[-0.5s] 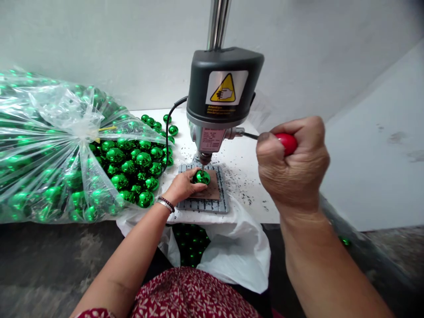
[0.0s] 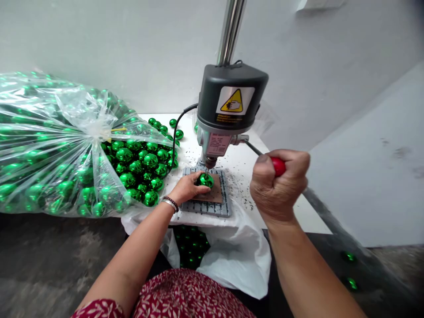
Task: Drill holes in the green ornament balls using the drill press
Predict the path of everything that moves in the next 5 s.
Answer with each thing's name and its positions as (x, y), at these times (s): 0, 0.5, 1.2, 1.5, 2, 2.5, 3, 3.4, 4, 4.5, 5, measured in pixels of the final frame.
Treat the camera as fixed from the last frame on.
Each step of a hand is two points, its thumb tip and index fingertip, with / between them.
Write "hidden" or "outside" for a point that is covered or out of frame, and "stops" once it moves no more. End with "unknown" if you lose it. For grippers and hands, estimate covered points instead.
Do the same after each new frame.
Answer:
drill press lever with red knob: (276, 166) (272, 175) (295, 98) (294, 98) (295, 98) (293, 97) (293, 96) (294, 95) (293, 96) (296, 107) (290, 148)
green ornament ball: (206, 182) (207, 180) (204, 222) hidden hidden hidden hidden hidden hidden hidden hidden
green ornament ball: hidden hidden hidden hidden (172, 165) (190, 179) (195, 178) (198, 178) (205, 179) (205, 182) (206, 183)
left hand: (209, 191)/(207, 175) (209, 190)/(208, 174) (200, 224)/(204, 198) (155, 169)/(161, 157) (173, 173)/(170, 158) (194, 185)/(191, 174) (197, 183)/(195, 171) (199, 185)/(197, 171) (206, 189)/(207, 172) (208, 192)/(208, 174) (209, 192)/(210, 176)
right hand: (263, 158)/(267, 161) (257, 166)/(262, 166) (272, 99)/(277, 104) (273, 99)/(278, 102) (275, 94)/(279, 102) (274, 91)/(285, 101) (272, 89)/(289, 99) (271, 88)/(291, 98) (270, 86)/(292, 98) (275, 100)/(288, 108) (273, 137)/(279, 143)

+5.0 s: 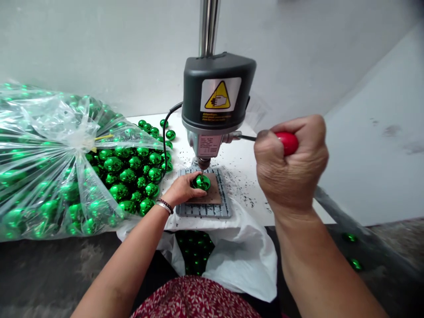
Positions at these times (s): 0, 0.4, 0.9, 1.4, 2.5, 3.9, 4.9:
drill press lever with red knob: (286, 143) (283, 155) (274, 170) (292, 110) (290, 104) (286, 106) (288, 107)
left hand: (206, 194)/(206, 176) (206, 194)/(206, 176) (206, 195)/(207, 178) (205, 197)/(206, 179) (158, 177)/(155, 172) (197, 189)/(193, 172) (199, 187)/(196, 172)
right hand: (267, 133)/(274, 139) (262, 143)/(270, 149) (253, 160)/(258, 163) (263, 112)/(269, 120) (264, 99)/(272, 103) (263, 95)/(271, 105) (267, 90)/(273, 104)

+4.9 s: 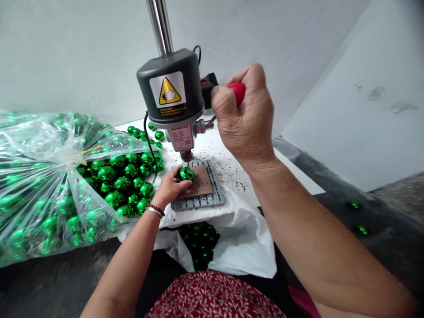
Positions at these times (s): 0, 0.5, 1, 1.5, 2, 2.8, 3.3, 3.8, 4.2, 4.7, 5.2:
drill press lever with red knob: (236, 93) (237, 94) (241, 110) (241, 138) (237, 154) (241, 90) (239, 93) (238, 94) (236, 97) stops
green ornament ball: (186, 175) (192, 176) (193, 177) (193, 178) (193, 178) (190, 202) hidden hidden hidden hidden hidden
green ornament ball: hidden hidden hidden hidden hidden hidden hidden (152, 167) (171, 179) (174, 178) (185, 175)
left hand: (190, 182)/(185, 168) (195, 182)/(191, 168) (197, 184)/(192, 170) (196, 184)/(192, 169) (196, 184)/(194, 171) (182, 195)/(184, 179) (147, 163)/(152, 155) (156, 168)/(153, 157) (170, 178)/(173, 175) (176, 175)/(173, 167) (190, 182)/(183, 167)
right hand: (214, 81)/(225, 92) (213, 86)/(225, 93) (220, 104)/(228, 109) (224, 131)/(230, 134) (221, 147)/(228, 148) (222, 95)/(227, 95) (216, 91)/(226, 95) (215, 94)/(226, 96) (215, 91)/(226, 99) stops

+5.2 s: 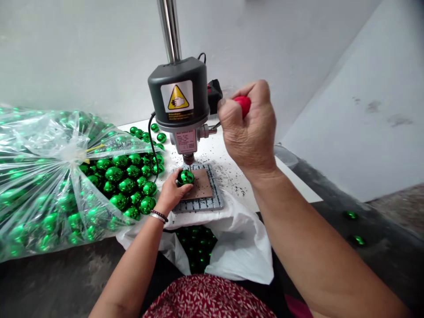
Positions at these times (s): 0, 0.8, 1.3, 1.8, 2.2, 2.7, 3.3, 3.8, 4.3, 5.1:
drill press lever with red knob: (242, 106) (242, 105) (241, 105) (243, 111) (244, 136) (242, 153) (246, 108) (247, 103) (242, 104) (243, 107)
green ornament ball: (186, 178) (186, 176) (188, 176) (193, 179) (193, 180) (194, 179) (193, 181) (188, 242) hidden hidden
left hand: (191, 185)/(184, 169) (191, 177)/(184, 169) (192, 178)/(188, 173) (198, 186)/(193, 173) (199, 187)/(192, 173) (199, 187)/(193, 173) (198, 188)/(193, 175) (172, 189)/(175, 177) (154, 174)/(162, 167) (165, 175)/(169, 174)
right hand: (221, 99)/(229, 105) (218, 99)/(235, 104) (219, 99)/(237, 103) (223, 107)/(236, 111) (228, 132)/(236, 134) (226, 148)/(232, 149) (227, 109)/(236, 113) (223, 103)/(234, 104) (221, 99)/(231, 105) (219, 102)/(231, 106)

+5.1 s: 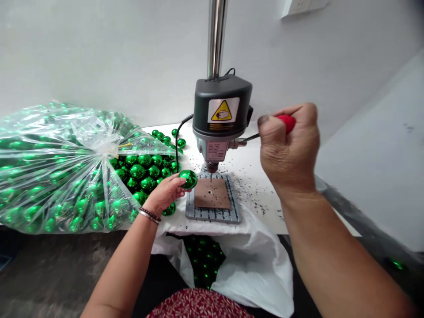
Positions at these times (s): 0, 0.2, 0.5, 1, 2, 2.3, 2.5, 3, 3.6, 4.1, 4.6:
drill press lever with red knob: (285, 124) (283, 124) (282, 125) (284, 124) (285, 139) (284, 150) (281, 161) (268, 178) (288, 113) (289, 117) (289, 120)
green ornament ball: (187, 180) (201, 187) (202, 189) (202, 185) (211, 188) (211, 188) (211, 189) (211, 188) (211, 213) hidden hidden
green ornament ball: (169, 208) (169, 208) (169, 208) (169, 208) (169, 208) (169, 208) (169, 208) (169, 208) (169, 208) (173, 210) (192, 188)
left hand: (187, 179)/(190, 179) (205, 190)/(200, 180) (206, 194)/(203, 179) (206, 184)/(202, 178) (215, 196)/(211, 179) (216, 197)/(212, 180) (216, 197)/(213, 181) (215, 197)/(212, 183) (213, 224)/(211, 198) (176, 195)/(172, 188) (198, 189)/(188, 172)
right hand: (260, 116)/(270, 121) (262, 116)/(271, 122) (262, 115)/(270, 122) (264, 114)/(269, 122) (265, 131)/(275, 137) (264, 146)/(272, 148) (263, 153)/(270, 157) (254, 171)/(259, 171) (263, 111)/(272, 115) (262, 113)/(271, 116) (263, 116)/(273, 118)

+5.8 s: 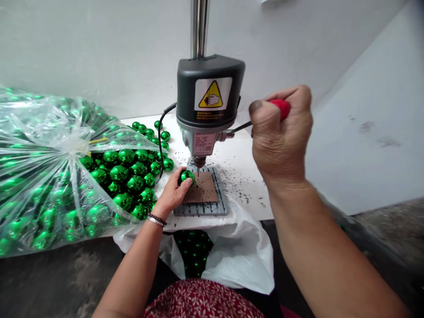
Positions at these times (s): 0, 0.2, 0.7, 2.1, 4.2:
drill press lever with red knob: (279, 109) (278, 109) (279, 109) (274, 141) (279, 100)
green ornament ball: (187, 178) (189, 178) (192, 179) (198, 183) hidden
green ornament ball: (136, 215) (136, 215) (136, 215) (136, 215) (167, 204)
left hand: (190, 179)/(186, 169) (192, 180)/(186, 169) (196, 183)/(189, 172) (202, 191)/(199, 175) (172, 203)/(168, 191)
right hand: (253, 100)/(261, 107) (251, 103)/(262, 109) (255, 97)/(260, 107) (255, 134)/(262, 138) (254, 94)/(260, 102)

